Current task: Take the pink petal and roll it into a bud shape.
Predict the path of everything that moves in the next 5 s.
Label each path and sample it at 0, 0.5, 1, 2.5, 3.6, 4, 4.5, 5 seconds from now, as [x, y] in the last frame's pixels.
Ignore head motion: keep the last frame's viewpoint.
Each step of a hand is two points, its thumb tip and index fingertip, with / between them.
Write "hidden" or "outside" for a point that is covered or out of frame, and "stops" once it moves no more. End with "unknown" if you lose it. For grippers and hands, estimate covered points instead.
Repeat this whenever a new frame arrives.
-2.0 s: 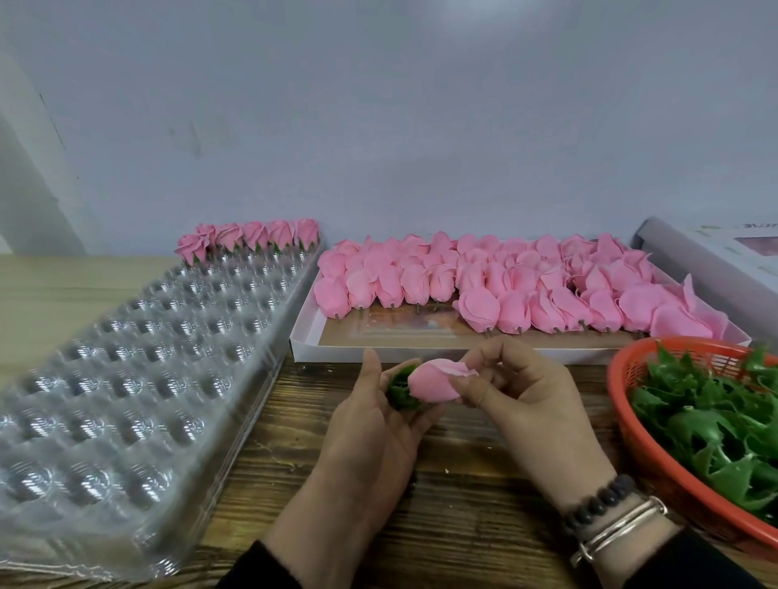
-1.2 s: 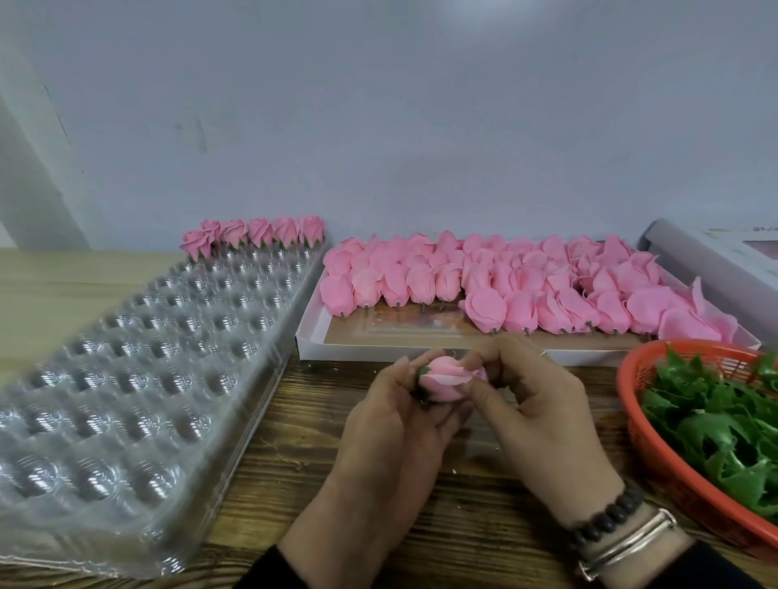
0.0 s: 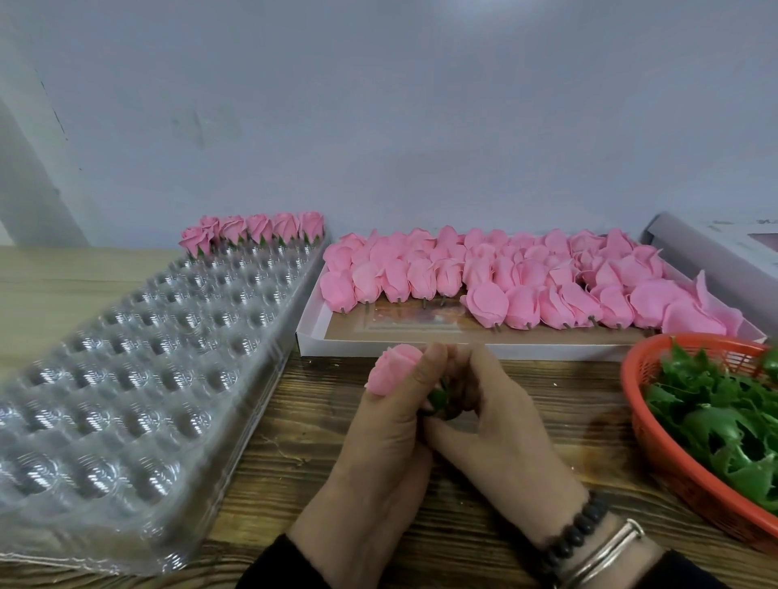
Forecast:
pink rose bud with green calyx: [399, 372] [400, 368] [395, 362] [432, 388] [463, 403] [471, 398] [450, 389] [472, 403]
left hand: [456, 346]/[461, 361] [463, 357]/[469, 369] [457, 351]/[462, 357] [476, 400]/[477, 415] [497, 413]/[504, 402] [491, 400]/[515, 401] [490, 395]/[496, 402] [476, 399]/[504, 414]
right hand: [407, 417]/[419, 369] [405, 418]/[417, 394] [426, 393]/[421, 379] [423, 390]/[420, 342] [465, 348]/[427, 341] [414, 390]/[398, 385] [434, 405]/[414, 342] [426, 380]/[394, 372]

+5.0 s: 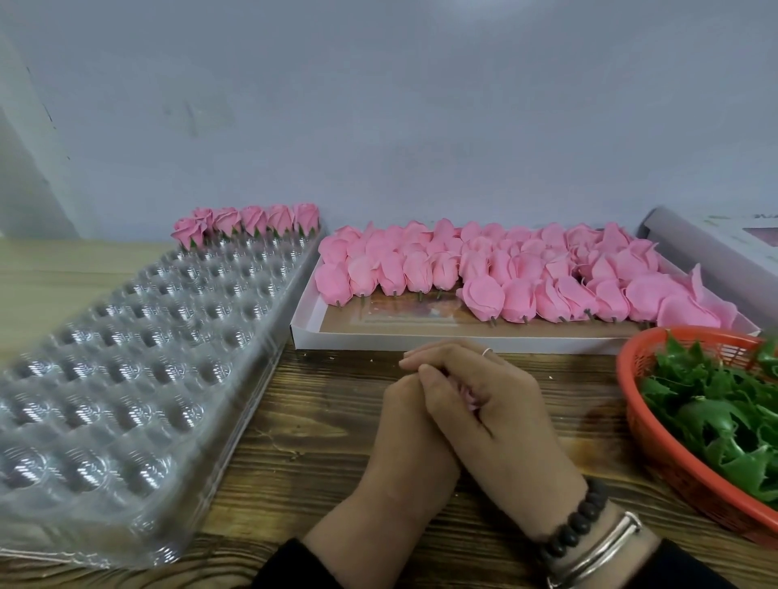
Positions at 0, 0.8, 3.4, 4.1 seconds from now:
pink rose bud with green calyx: [468, 396] hidden hidden [383, 358]
left hand: [472, 392]/[500, 407] [470, 392]/[466, 344] [462, 384]/[465, 344] [440, 338]/[436, 316]
right hand: [421, 372]/[389, 365] [422, 372]/[382, 364] [421, 389]/[375, 370] [406, 408]/[416, 371]

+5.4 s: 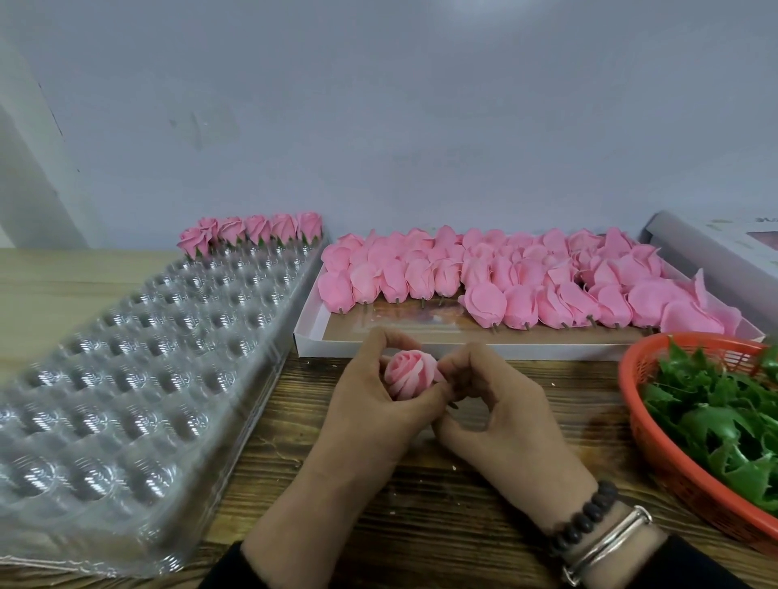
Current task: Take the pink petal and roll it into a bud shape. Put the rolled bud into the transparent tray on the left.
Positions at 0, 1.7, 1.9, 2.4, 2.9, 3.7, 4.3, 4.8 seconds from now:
pink rose bud with green calyx: [412, 375] hidden hidden hidden hidden [221, 240] stops
pink rose bud: [484, 304] [484, 304] [484, 304] [484, 304] [484, 304] [487, 304] [452, 342] [459, 384]

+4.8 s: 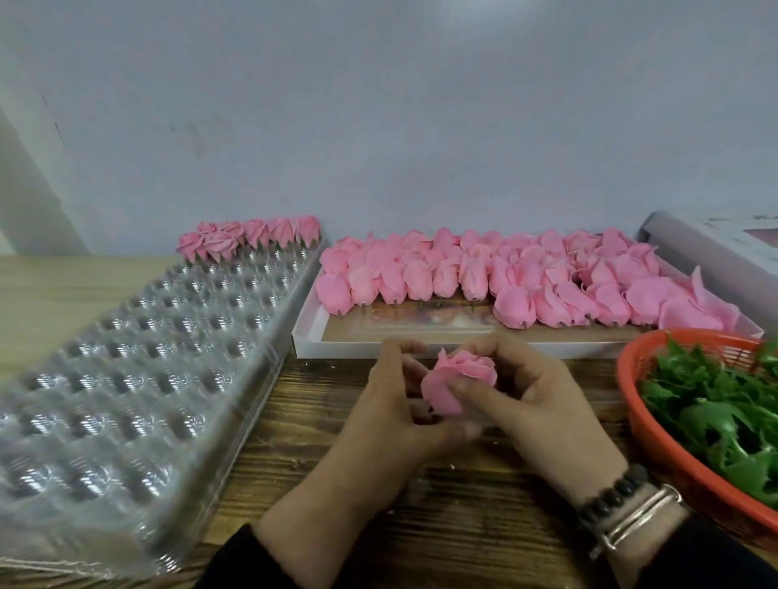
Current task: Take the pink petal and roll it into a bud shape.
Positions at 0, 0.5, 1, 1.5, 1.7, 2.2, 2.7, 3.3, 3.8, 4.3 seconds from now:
pink rose bud: [456, 381] [404, 370] [427, 385] [391, 366] [376, 359] [391, 364] [398, 366] [394, 366] [420, 392] [434, 392]
left hand: [483, 432]/[443, 353] [463, 390]/[454, 394] [469, 434]/[475, 400] [463, 378]/[445, 375] [441, 363]/[439, 337] [450, 360]/[465, 361] [458, 364]/[466, 369] [465, 366]/[463, 371] [447, 414]/[419, 299] [453, 425]/[426, 323]
right hand: [443, 388]/[447, 369] [453, 381]/[439, 314] [437, 389]/[426, 338] [463, 362]/[460, 337] [405, 414]/[413, 367] [396, 417]/[403, 369] [401, 416]/[413, 391] [402, 398]/[410, 405] [407, 425]/[384, 370] [426, 399]/[429, 391]

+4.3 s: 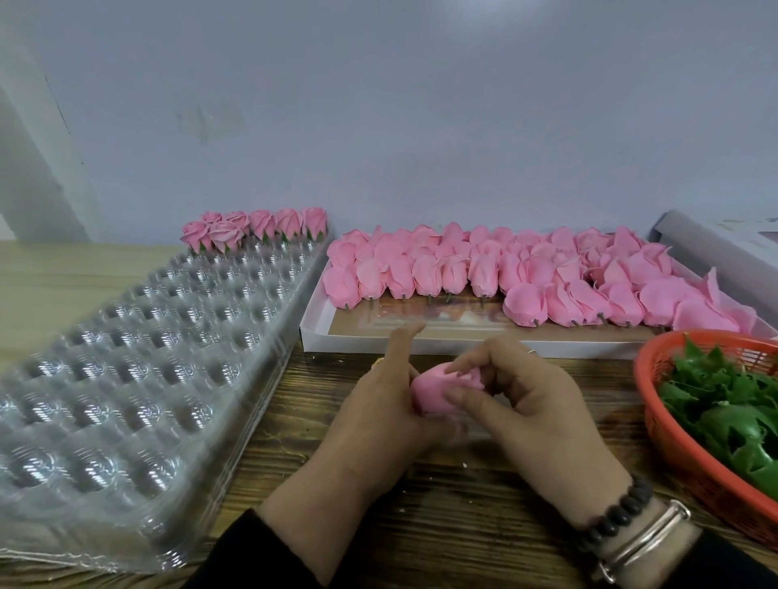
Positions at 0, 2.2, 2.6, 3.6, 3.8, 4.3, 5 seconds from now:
pink rose bud: [445, 389] [452, 382] [470, 368] [459, 382] [462, 380] [442, 421] [396, 379]
green plastic calyx: hidden [412, 303] [404, 364] [430, 383] [435, 380] [438, 392] [444, 412]
left hand: [466, 423]/[439, 318] [439, 318]/[431, 287] [405, 371]/[420, 355] [445, 410]/[477, 366] [468, 423]/[481, 364] [459, 427]/[460, 431] [463, 365]/[475, 352]
right hand: [439, 395]/[445, 388] [452, 384]/[467, 386] [478, 373]/[493, 376] [454, 387]/[461, 392] [456, 386]/[459, 388] [422, 421]/[427, 428] [406, 429]/[416, 388]

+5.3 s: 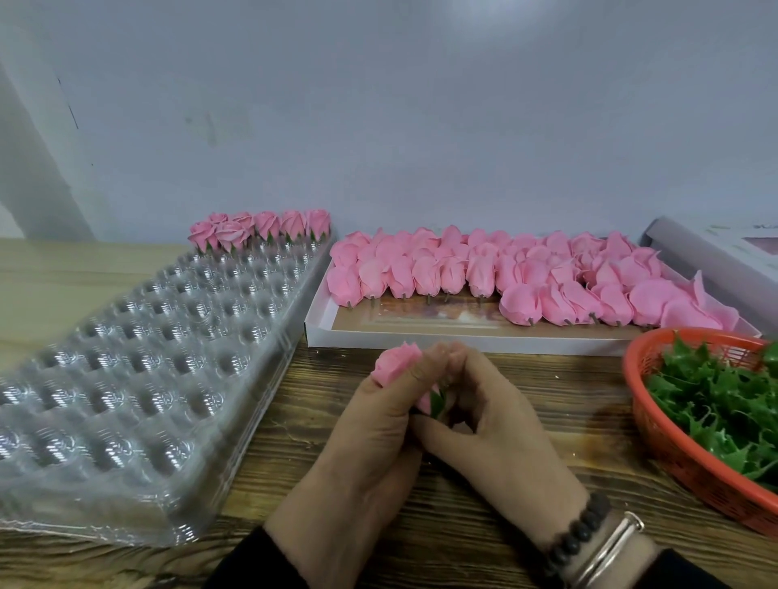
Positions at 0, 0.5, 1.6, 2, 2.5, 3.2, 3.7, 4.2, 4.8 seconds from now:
pink rose bud: [401, 369] [424, 378] [438, 399] [447, 398] [459, 397] [455, 395] [453, 394] [447, 389] [442, 383]
left hand: [473, 357]/[476, 357] [456, 388]/[471, 372] [467, 420]/[476, 417] [515, 409]/[524, 393] [485, 407]/[494, 416] [471, 405]/[503, 409] [487, 392]/[500, 403] [479, 389]/[500, 404] [479, 390]/[478, 401]
right hand: [399, 421]/[414, 387] [433, 404]/[419, 336] [424, 397]/[410, 383] [431, 362]/[398, 368] [412, 420]/[408, 367] [436, 370]/[399, 365] [405, 424]/[406, 362] [430, 372]/[397, 350] [408, 434]/[426, 321]

